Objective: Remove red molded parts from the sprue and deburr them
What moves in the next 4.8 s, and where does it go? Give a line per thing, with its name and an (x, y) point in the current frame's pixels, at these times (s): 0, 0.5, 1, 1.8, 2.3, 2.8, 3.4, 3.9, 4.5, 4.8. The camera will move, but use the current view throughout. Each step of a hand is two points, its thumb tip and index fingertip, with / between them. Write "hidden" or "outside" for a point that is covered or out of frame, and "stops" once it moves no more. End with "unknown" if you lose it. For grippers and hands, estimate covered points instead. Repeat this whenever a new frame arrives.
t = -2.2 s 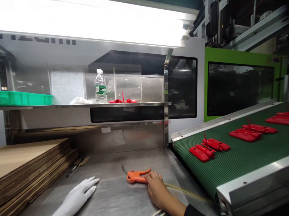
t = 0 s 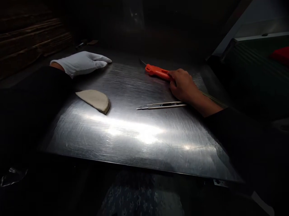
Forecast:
red molded housing half: (281, 56) (281, 56) (281, 56) (281, 56) (281, 56) outside (125, 65) (140, 87) (135, 86) (129, 80)
red molded housing half: outside outside outside outside outside (251, 56) (164, 61) (177, 96) (177, 98) (170, 93)
thin red plastic sprue: outside outside outside outside outside (245, 44) (147, 59) (160, 91) (157, 86) (151, 79)
slim metal utility knife: (163, 106) (163, 106) (163, 106) (156, 103) (164, 90) stops
right hand: (172, 82)/(166, 77) (174, 81)/(167, 72) (169, 81)/(165, 74) (159, 107)/(155, 102) (220, 41)/(232, 9) unknown

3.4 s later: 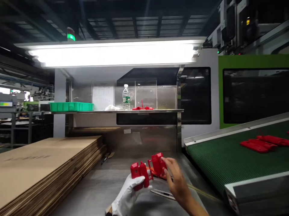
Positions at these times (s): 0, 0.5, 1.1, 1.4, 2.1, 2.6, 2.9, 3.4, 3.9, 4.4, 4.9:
red molded housing half: (140, 176) (148, 186) (145, 186) (141, 182) (146, 180) (146, 180) (147, 180) (157, 180) (165, 185) (153, 189) (144, 187)
red molded housing half: (158, 165) (177, 187) (177, 188) (171, 184) (176, 187) (178, 187) (179, 187) (180, 190) (182, 187) (185, 184) (178, 194)
thin red plastic sprue: (150, 169) (162, 185) (159, 181) (154, 176) (160, 183) (161, 183) (162, 183) (168, 184) (167, 182) (165, 179) (158, 179)
left hand: (145, 176)/(145, 166) (144, 168)/(157, 171) (144, 170)/(153, 174) (141, 166)/(149, 170) (148, 169)/(154, 170) (145, 170)/(152, 170) (143, 169)/(153, 169) (146, 179)/(154, 168) (142, 198)/(154, 167) (153, 182)/(156, 173) (151, 173)/(153, 173)
right hand: (163, 168)/(161, 158) (173, 168)/(165, 169) (174, 169)/(166, 170) (172, 178)/(168, 164) (173, 167)/(172, 175) (175, 168)/(172, 175) (173, 168)/(172, 175) (171, 173)/(167, 174) unknown

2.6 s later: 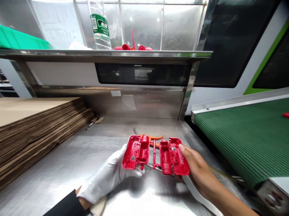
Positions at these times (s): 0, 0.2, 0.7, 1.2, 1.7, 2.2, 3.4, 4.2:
red molded housing half: (136, 152) (136, 152) (145, 155) (142, 178) (136, 167) (128, 164) (170, 194) hidden
red molded housing half: (174, 157) (175, 158) (174, 161) (177, 160) (180, 158) (175, 168) (179, 150) outside
thin red plastic sprue: (154, 154) (155, 154) (162, 157) (159, 154) (157, 152) (151, 152) (160, 152) outside
left hand: (129, 147)/(142, 146) (127, 146)/(143, 146) (121, 178)/(145, 146) outside/(143, 152) (138, 176)/(146, 160) (137, 158)/(141, 155) unknown
right hand: (179, 146)/(173, 154) (177, 146)/(172, 154) (172, 153)/(165, 151) unknown

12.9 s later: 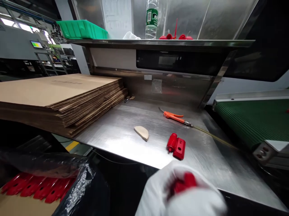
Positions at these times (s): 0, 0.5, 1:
red molded housing half: (184, 183) (158, 167) (149, 162)

